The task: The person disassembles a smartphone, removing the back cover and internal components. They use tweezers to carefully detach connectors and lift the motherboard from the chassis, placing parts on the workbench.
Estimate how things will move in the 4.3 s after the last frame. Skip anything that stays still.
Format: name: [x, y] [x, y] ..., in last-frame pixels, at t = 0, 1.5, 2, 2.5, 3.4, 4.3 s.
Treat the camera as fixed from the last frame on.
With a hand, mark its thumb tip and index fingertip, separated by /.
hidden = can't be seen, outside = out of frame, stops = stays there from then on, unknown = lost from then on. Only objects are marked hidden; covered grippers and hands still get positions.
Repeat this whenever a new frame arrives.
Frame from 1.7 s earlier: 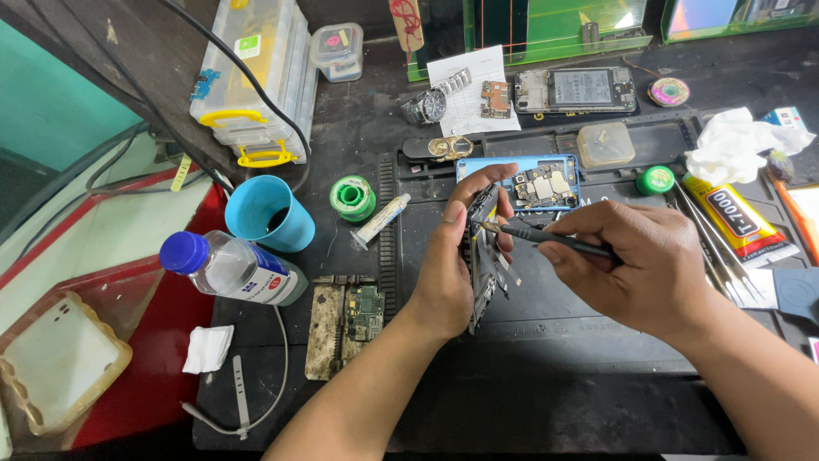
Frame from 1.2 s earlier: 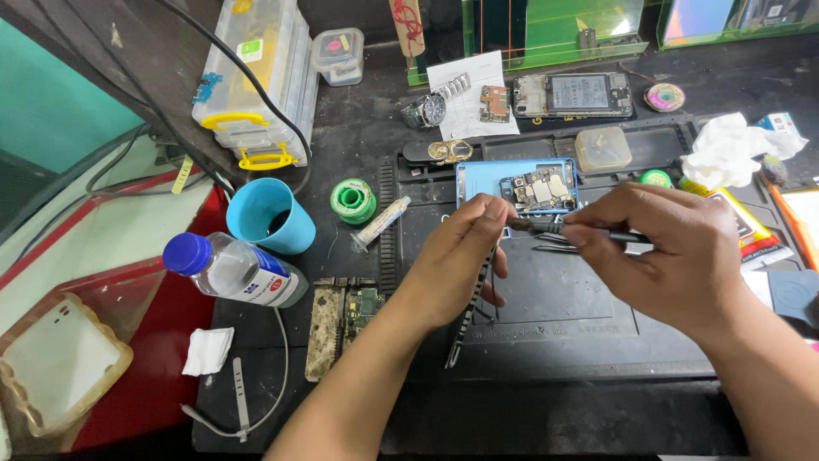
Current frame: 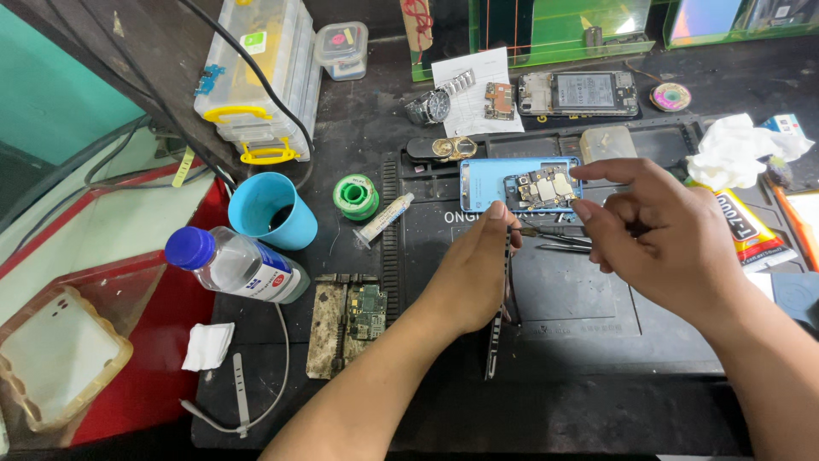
opened phone chassis with flex cables: [500, 301] [497, 301] [499, 301] [500, 301] [450, 271] [414, 236]
dark precision screwdriver: [578, 241] [580, 233] [582, 236] [583, 233] [570, 219] [547, 183]
left hand: [494, 205]/[519, 243] [493, 205]/[520, 243] [497, 205]/[523, 243] [496, 205]/[524, 242] [500, 203]/[503, 194] [382, 152]/[396, 145]
right hand: [584, 208]/[580, 180] [561, 232]/[561, 226] [555, 240]/[561, 229] [561, 233]/[562, 228] [575, 194]/[553, 228] [532, 178]/[526, 169]

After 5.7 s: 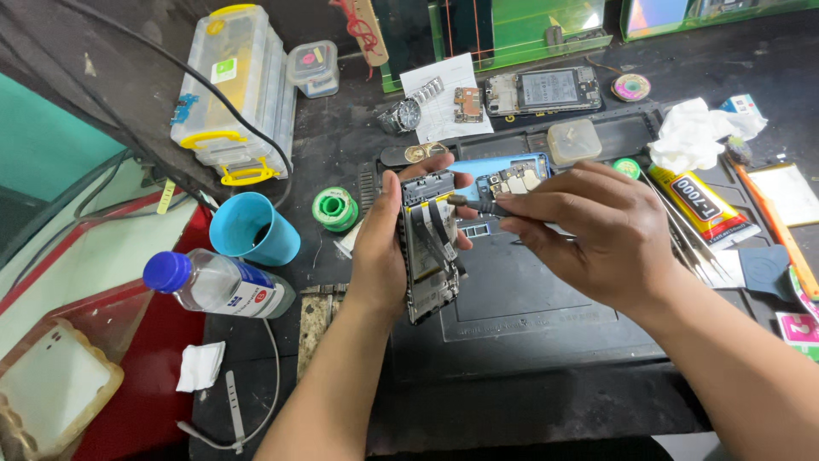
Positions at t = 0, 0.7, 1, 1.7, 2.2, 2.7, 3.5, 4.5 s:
opened phone chassis with flex cables: [430, 246] [442, 253] [440, 256] [457, 271] [464, 274] stops
dark precision screwdriver: [518, 215] [521, 210] [517, 210] [532, 212] [540, 213] stops
left hand: [388, 177]/[448, 160] [420, 188]/[467, 172] [425, 184]/[468, 172] [454, 188]/[485, 184] stops
right hand: [504, 221]/[501, 200] [508, 220]/[505, 198] [503, 220]/[505, 207] [510, 221]/[510, 215] [514, 221]/[512, 185] [510, 217]/[506, 175] [510, 209]/[521, 211] [512, 207]/[514, 206]

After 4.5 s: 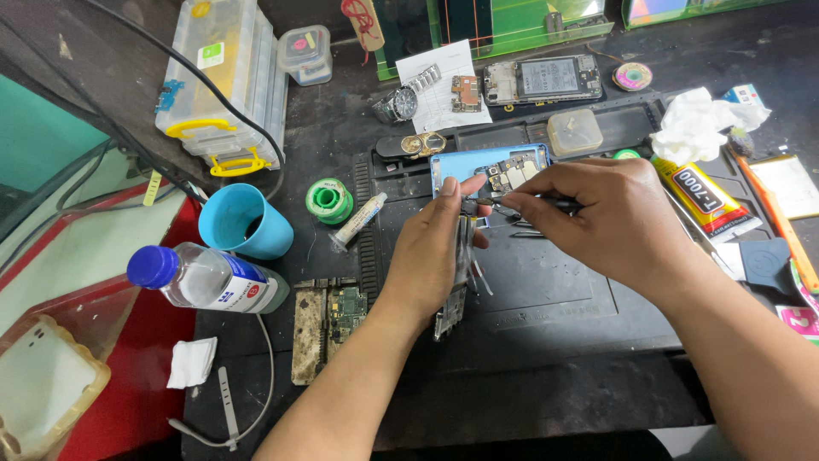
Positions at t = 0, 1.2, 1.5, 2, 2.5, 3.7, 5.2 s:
opened phone chassis with flex cables: [459, 269] [453, 266] [453, 267] [451, 267] [453, 266] [442, 255] [433, 274]
left hand: [453, 180]/[487, 179] [437, 174]/[483, 169] [440, 173]/[483, 172] [443, 174]/[485, 174] [449, 177]/[482, 175] [417, 173]/[462, 173] [451, 191]/[464, 210]
right hand: [512, 198]/[514, 198] [506, 192]/[515, 194] [507, 194]/[514, 192] [505, 197]/[514, 193] [506, 204]/[508, 197] [547, 160]/[562, 191] [524, 191]/[524, 199]

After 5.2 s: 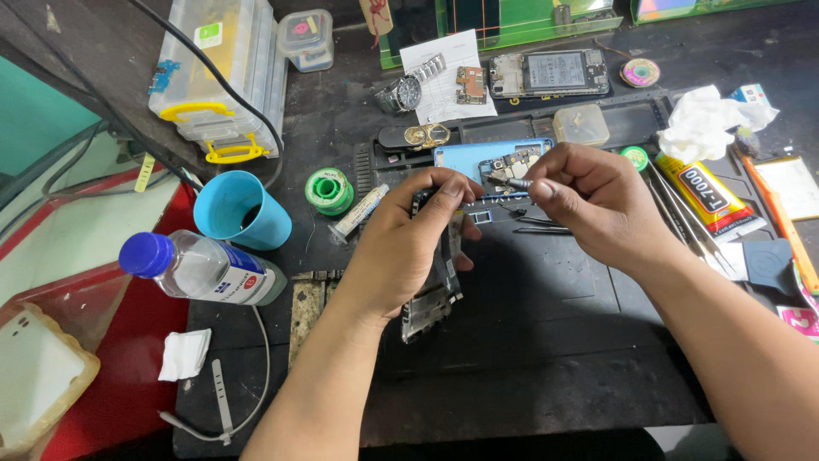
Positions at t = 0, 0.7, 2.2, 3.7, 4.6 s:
opened phone chassis with flex cables: [439, 269] [455, 274] [437, 238] [461, 246] [459, 247]
dark precision screwdriver: [537, 188] [526, 201] [533, 197] [529, 194] [541, 193]
left hand: [460, 184]/[472, 203] [487, 197]/[486, 212] [406, 171]/[468, 149] [449, 182]/[478, 164] [448, 177]/[474, 160]
right hand: [534, 186]/[532, 194] [497, 204]/[511, 190] [519, 202]/[526, 185] [533, 176]/[517, 153] [509, 207]/[517, 157]

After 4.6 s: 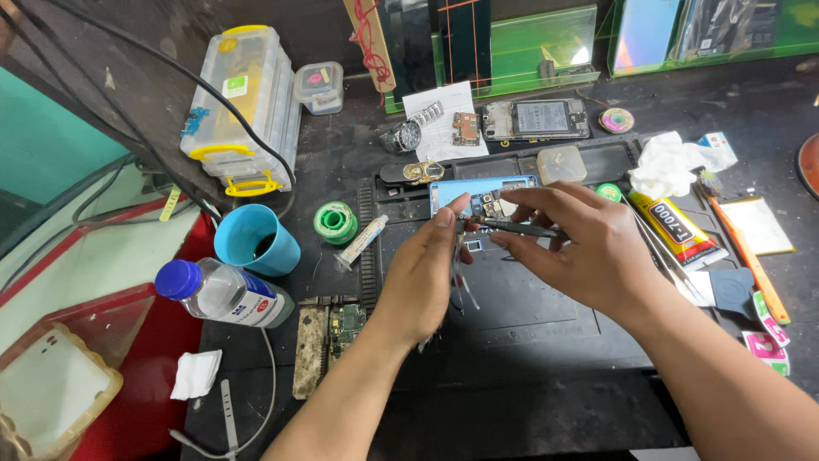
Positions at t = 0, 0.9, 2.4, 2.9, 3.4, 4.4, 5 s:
opened phone chassis with flex cables: [454, 275] [451, 273] [408, 268] [399, 271] [385, 265] [410, 257] [435, 244]
dark precision screwdriver: [525, 229] [527, 230] [530, 218] [512, 205] [473, 202] [518, 193] [522, 211]
left hand: [444, 214]/[468, 198] [443, 217]/[464, 205] [402, 185]/[411, 199] [374, 181]/[401, 185] [340, 177]/[369, 179] [365, 195]/[398, 173] [401, 204]/[448, 168]
right hand: [498, 240]/[503, 197] [509, 230]/[507, 218] [538, 211]/[547, 227] [503, 202]/[496, 188] [468, 199]/[470, 193] [519, 193]/[497, 168] [509, 213]/[520, 199]

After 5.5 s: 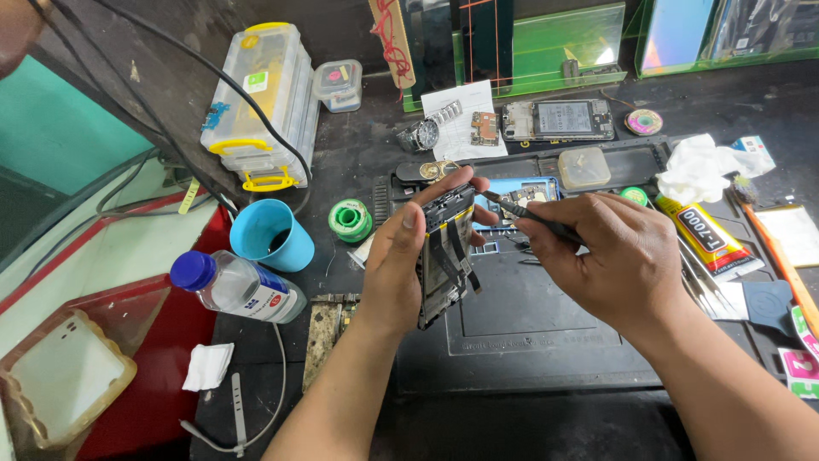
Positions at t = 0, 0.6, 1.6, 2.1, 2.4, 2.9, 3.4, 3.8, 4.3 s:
opened phone chassis with flex cables: [444, 256] [464, 241] [467, 228] [470, 244] [466, 247] [463, 253] [464, 252] [447, 242] [411, 245]
left hand: [417, 213]/[468, 176] [467, 228]/[485, 185] [465, 224]/[483, 188] [461, 218]/[489, 206] [461, 219]/[491, 215] [456, 216]/[483, 242] [455, 214]/[478, 185] [430, 200]/[459, 175] [355, 176]/[401, 163]
right hand: [524, 222]/[541, 213] [532, 214]/[539, 206] [522, 218]/[534, 214] [525, 214]/[535, 211] [523, 216]/[535, 214] [515, 227]/[529, 198] [525, 221]/[532, 190] [529, 213]/[535, 201] [545, 223]/[547, 219]

